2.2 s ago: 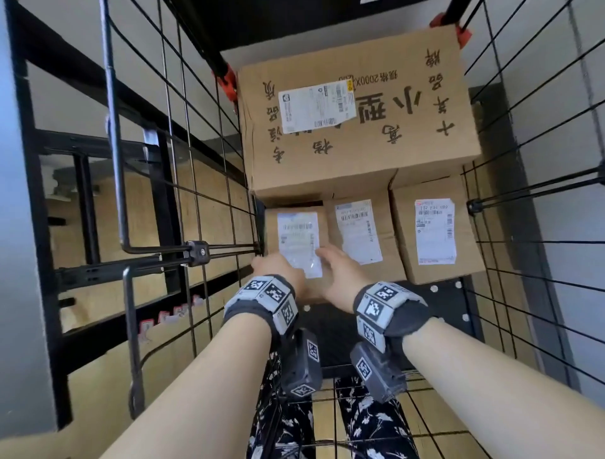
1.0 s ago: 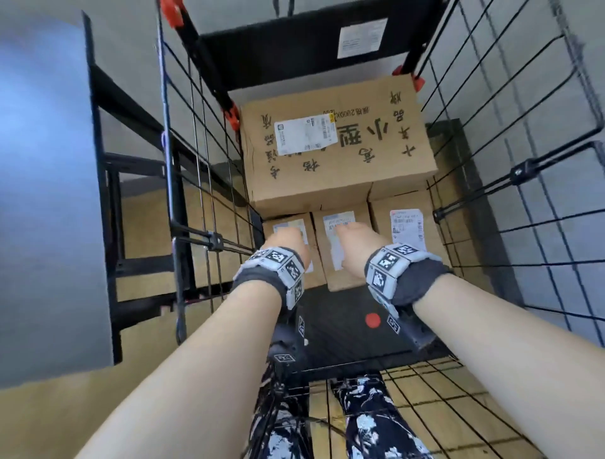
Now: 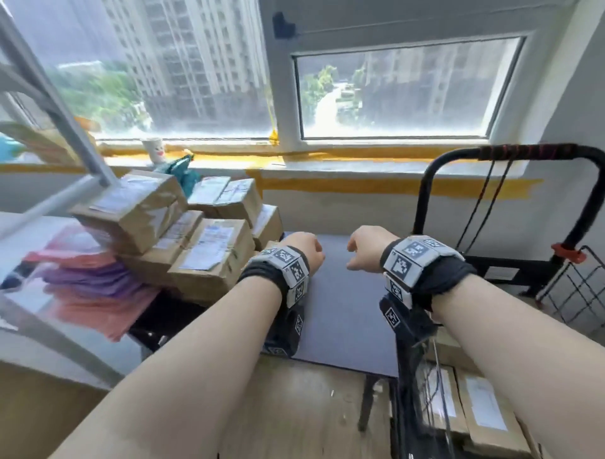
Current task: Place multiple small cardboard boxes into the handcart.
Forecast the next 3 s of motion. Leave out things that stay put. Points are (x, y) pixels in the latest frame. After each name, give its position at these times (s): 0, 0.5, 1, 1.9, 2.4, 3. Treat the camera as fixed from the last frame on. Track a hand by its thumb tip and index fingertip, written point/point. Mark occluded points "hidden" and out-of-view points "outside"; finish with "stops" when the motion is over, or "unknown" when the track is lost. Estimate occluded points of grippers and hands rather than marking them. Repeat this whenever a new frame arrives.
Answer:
small cardboard box with red-marked white label: (130, 210) (130, 210) (135, 204) (181, 183) (386, 246) outside
left hand: (322, 247)/(319, 251) (183, 215)/(181, 213) (128, 206)/(100, 191) (171, 191)/(170, 185) (369, 249)/(356, 237) (599, 337)/(557, 326)
right hand: (347, 260)/(351, 253) (210, 224)/(223, 214) (139, 227)/(155, 191) (187, 221)/(208, 164) (369, 303)/(431, 222) outside

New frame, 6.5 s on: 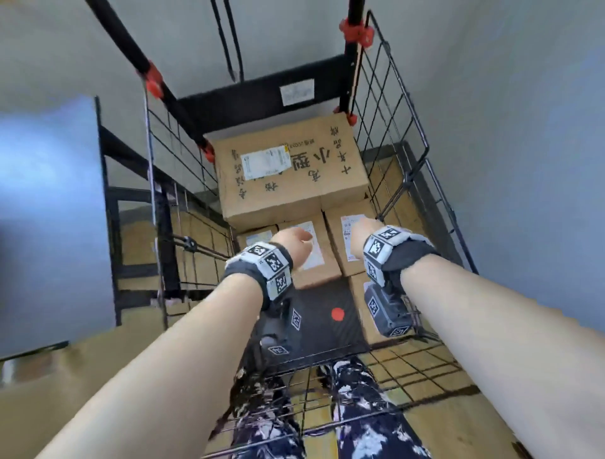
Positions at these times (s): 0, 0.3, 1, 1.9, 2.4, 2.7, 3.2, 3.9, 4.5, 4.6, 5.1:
small cardboard box with yellowish-green label: outside outside outside outside outside outside outside (283, 295) (314, 225) (316, 241) (337, 316)
left hand: (307, 242)/(311, 237) (228, 230)/(236, 223) outside outside outside outside outside (235, 339)/(241, 184) (303, 237)/(273, 194) (307, 238)/(287, 220) (326, 295)/(305, 297)

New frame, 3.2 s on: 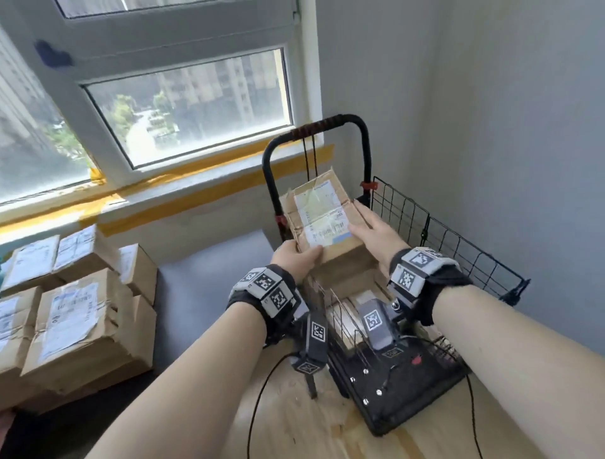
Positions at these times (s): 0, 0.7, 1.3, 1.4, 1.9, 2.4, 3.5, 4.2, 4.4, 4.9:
small cardboard box with yellowish-green label: (326, 222) (411, 238) (392, 251) (393, 263) (419, 330) (418, 342) (416, 349) stops
left hand: (324, 244)/(312, 248) (401, 257)/(384, 209) (391, 253)/(364, 245) (390, 259)/(372, 260) (405, 315)/(390, 328) (402, 332)/(395, 343) (387, 327)/(381, 328) (353, 240)/(348, 246) (327, 229)/(321, 235) (174, 294)/(175, 300)
right hand: (343, 223)/(349, 200) (431, 245)/(409, 208) (392, 233)/(402, 221) (391, 245)/(396, 235) (406, 311)/(406, 303) (404, 324)/(406, 315) (410, 311)/(411, 303) (374, 229)/(380, 227) (349, 217)/(361, 212) (230, 276)/(245, 269)

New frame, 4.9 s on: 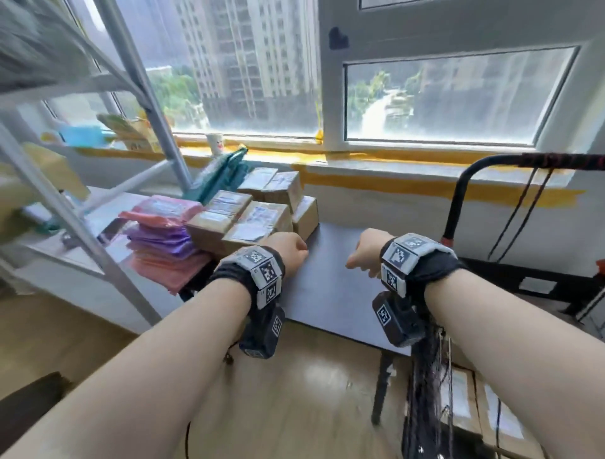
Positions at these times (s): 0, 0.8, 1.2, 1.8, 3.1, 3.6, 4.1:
worn cardboard box with peeling white label: (258, 227) (260, 229) (266, 239) (344, 245) (560, 375) (496, 445) outside
left hand: (305, 248)/(304, 252) (240, 230)/(231, 230) (244, 236)/(238, 238) (316, 239)/(319, 238) (566, 357)/(528, 324) (498, 389)/(457, 390) (460, 420)/(442, 418)
right hand: (349, 262)/(363, 264) (263, 231)/(272, 237) (267, 244)/(268, 247) (330, 266)/(365, 245) (577, 349)/outside (510, 396)/(522, 409) (478, 425)/(487, 450)

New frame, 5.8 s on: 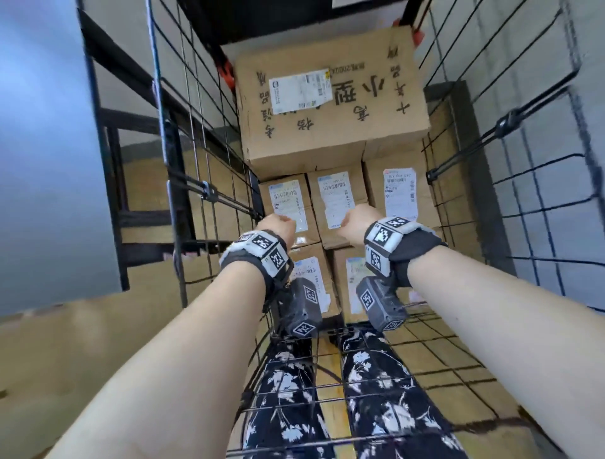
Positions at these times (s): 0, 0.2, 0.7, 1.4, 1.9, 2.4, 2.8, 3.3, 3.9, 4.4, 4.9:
small cardboard box with yellow-cornered label: outside outside outside outside outside outside outside hidden (260, 396) (440, 125) (397, 170)
left hand: (289, 224)/(290, 228) (294, 200)/(294, 206) outside/(10, 163) unknown
right hand: (341, 229)/(346, 241) (345, 201)/(355, 218) (82, 131)/(136, 116) unknown

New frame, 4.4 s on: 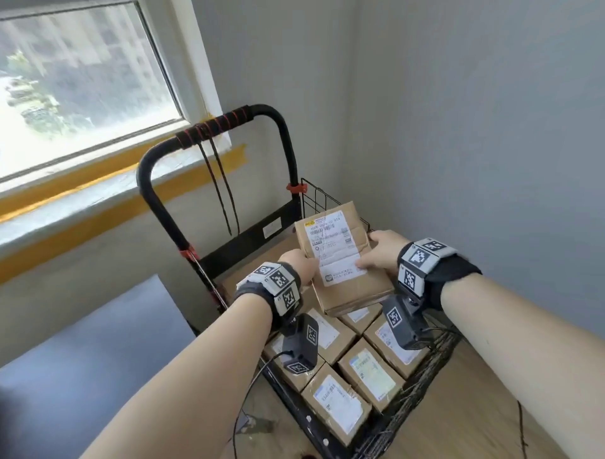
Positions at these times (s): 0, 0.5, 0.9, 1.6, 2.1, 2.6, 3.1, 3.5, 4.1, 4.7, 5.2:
small cardboard box with yellow-cornered label: (342, 257) (339, 285) (348, 303) (349, 299) (347, 298) (349, 299) (349, 299) hidden hidden hidden hidden
left hand: (318, 260)/(315, 268) (326, 280)/(329, 286) (341, 299)/(343, 297) (341, 302)/(336, 300) (344, 300)/(341, 298) (325, 286)/(323, 287) (264, 305)/(260, 303) outside outside outside outside
right hand: (354, 266)/(360, 249) (351, 275)/(352, 271) (356, 292)/(361, 284) (365, 297)/(357, 277) (364, 294)/(355, 276) (348, 282)/(347, 282) (288, 292)/(295, 293) outside outside outside outside

